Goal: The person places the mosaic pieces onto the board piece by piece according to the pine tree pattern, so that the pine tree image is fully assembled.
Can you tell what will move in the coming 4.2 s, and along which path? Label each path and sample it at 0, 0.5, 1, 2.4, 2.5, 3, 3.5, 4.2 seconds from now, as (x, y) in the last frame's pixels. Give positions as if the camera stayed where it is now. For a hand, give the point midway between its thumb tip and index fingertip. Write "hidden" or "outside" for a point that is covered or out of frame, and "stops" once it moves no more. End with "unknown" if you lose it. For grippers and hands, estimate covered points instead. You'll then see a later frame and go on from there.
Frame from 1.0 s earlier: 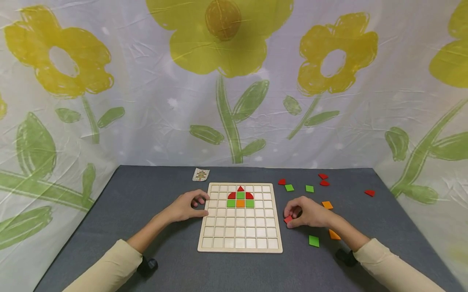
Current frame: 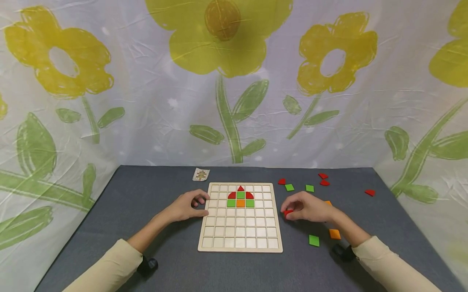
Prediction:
red quarter-circle mosaic piece: (287, 213) (279, 210) (270, 208) (238, 204) (236, 203) (229, 200) (227, 199) (224, 202)
right hand: (278, 214) (271, 210) (263, 207) (231, 201) (229, 200) (226, 196) (222, 195) (218, 198)

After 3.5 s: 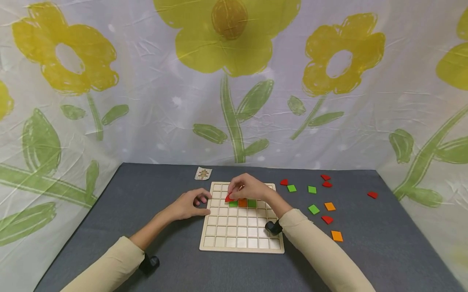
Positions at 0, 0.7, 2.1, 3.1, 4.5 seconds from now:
right hand: (224, 195) (221, 197) (221, 199) (228, 198) (292, 192)

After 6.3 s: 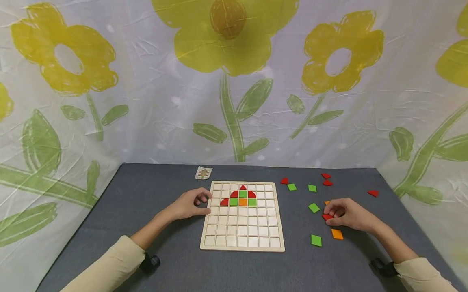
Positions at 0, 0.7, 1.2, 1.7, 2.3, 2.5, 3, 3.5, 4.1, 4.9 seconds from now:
red quarter-circle mosaic piece: (328, 217) (329, 218) (324, 219) (318, 213) (309, 209) (304, 207) (291, 206) (282, 204) (270, 200) (261, 200)
right hand: (319, 218) (321, 218) (318, 217) (311, 212) (301, 207) (297, 206) (285, 204) (276, 201) (264, 196) (255, 196)

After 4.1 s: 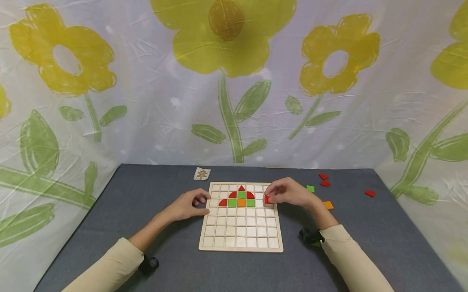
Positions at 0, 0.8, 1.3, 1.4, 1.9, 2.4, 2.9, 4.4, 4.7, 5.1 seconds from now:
red quarter-circle mosaic piece: (268, 200) (260, 201) stops
right hand: (262, 197) (253, 197) (253, 200) (253, 200) (253, 200) (256, 202) (259, 200) (305, 204) stops

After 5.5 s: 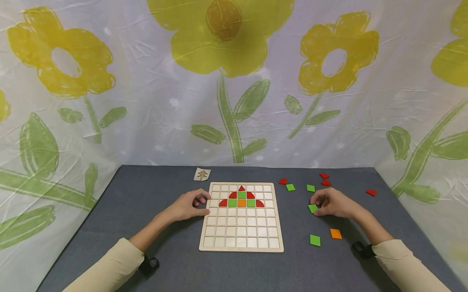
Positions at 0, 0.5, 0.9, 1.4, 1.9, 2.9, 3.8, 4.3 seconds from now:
green square mosaic piece: (314, 208) (314, 209) (313, 209) (305, 207) (294, 204) (270, 207) (252, 208) (244, 210)
right hand: (306, 208) (308, 209) (307, 208) (300, 205) (289, 202) (265, 205) (246, 206) (238, 208)

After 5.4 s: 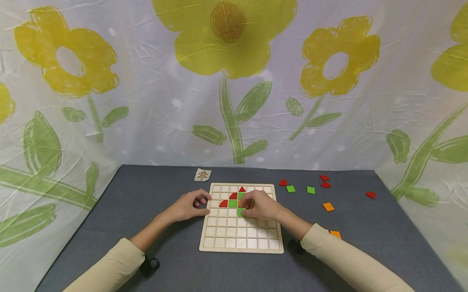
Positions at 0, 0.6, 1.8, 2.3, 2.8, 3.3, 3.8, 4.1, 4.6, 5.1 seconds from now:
right hand: (236, 210) (239, 209) (284, 207) (305, 201) (320, 191) (320, 183) stops

